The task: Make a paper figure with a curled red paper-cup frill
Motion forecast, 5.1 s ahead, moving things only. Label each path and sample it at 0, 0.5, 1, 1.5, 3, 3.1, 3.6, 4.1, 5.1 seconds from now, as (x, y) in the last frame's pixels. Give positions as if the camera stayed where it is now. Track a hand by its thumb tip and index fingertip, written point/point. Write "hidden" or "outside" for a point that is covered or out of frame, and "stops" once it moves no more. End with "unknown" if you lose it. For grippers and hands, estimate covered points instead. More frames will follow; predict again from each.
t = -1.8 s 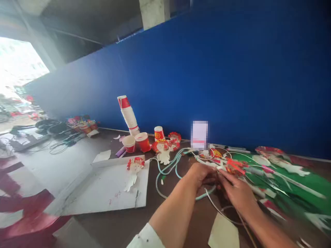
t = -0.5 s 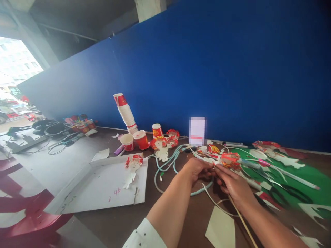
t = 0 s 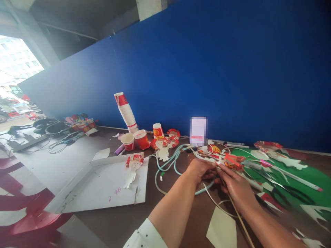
thin wooden skewer: (238, 214) (236, 214) (236, 215) (234, 214) (236, 216) (236, 216) (237, 214) (239, 214) (228, 209)

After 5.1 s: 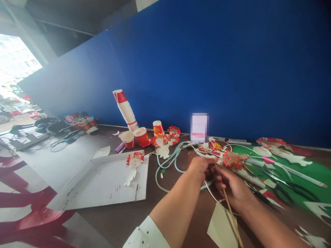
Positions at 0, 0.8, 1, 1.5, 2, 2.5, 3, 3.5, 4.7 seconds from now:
paper figure with red frill: (229, 160) (224, 157) (224, 156) (224, 155) (224, 156) (223, 157) (223, 156) stops
thin wooden skewer: (230, 207) (235, 205) (237, 207) (237, 206) (234, 208) (234, 206) (234, 207) (235, 206) (233, 204)
right hand: (214, 166)/(215, 166) (215, 169)/(215, 159) (215, 169)/(215, 160) (215, 169)/(214, 160) (213, 168)/(213, 160) (216, 170)/(218, 162) (215, 169)/(215, 162) (215, 168)/(215, 160) (215, 166)/(215, 165)

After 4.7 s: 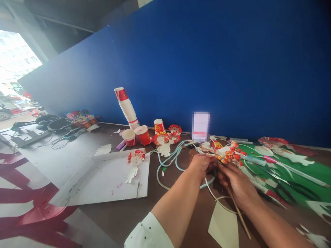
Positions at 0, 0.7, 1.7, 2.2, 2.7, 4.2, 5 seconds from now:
paper figure with red frill: (226, 153) (224, 152) (220, 151) (224, 152) (225, 152) (215, 150) (225, 156)
thin wooden skewer: (234, 202) (237, 203) (237, 205) (237, 203) (236, 203) (239, 202) (247, 205)
left hand: (222, 155)/(216, 156) (219, 158)/(216, 155) (225, 158)/(219, 154) (222, 156)/(219, 154) (224, 153)/(218, 157) (207, 151)/(212, 154) (210, 158)/(216, 162)
right hand: (217, 165)/(217, 164) (219, 164)/(219, 164) (221, 166)/(219, 167) (219, 164)/(219, 163) (217, 164)/(219, 162) (221, 165)/(222, 160) (220, 165)/(219, 162)

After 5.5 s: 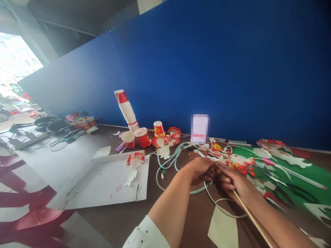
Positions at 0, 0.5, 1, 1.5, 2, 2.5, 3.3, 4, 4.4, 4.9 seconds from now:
paper figure with red frill: (234, 164) (233, 163) (233, 162) (232, 161) (233, 161) (229, 160) (232, 158) stops
left hand: (215, 164)/(218, 170) (212, 159)/(214, 160) (214, 160)/(215, 160) (217, 161)/(216, 161) (219, 162)/(218, 163) (218, 162)/(218, 162) (217, 163)/(216, 163) (218, 161)/(216, 163) (218, 163)/(218, 162) (221, 160)/(218, 162)

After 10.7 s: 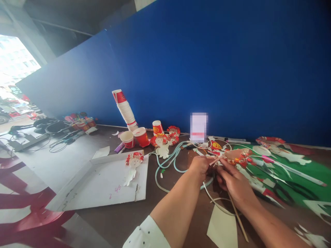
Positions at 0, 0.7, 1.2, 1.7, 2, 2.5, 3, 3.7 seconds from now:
paper figure with red frill: (235, 156) (229, 155) (229, 153) (230, 148) (231, 147) (230, 153) stops
thin wooden skewer: (233, 205) (228, 201) (229, 201) (232, 198) (233, 200) (236, 200) (234, 199) (236, 202)
left hand: (220, 155)/(217, 159) (219, 155)/(214, 159) (218, 156)/(217, 158) (218, 153)/(213, 156) (218, 151)/(213, 156) (219, 153)/(210, 156) (219, 154)/(212, 155) (219, 155)/(217, 153)
right hand: (216, 166)/(216, 157) (217, 168)/(218, 157) (217, 166)/(219, 157) (217, 166)/(217, 156) (218, 166)/(218, 156) (218, 165)/(217, 160) (216, 165)/(216, 165) (217, 166)/(217, 165)

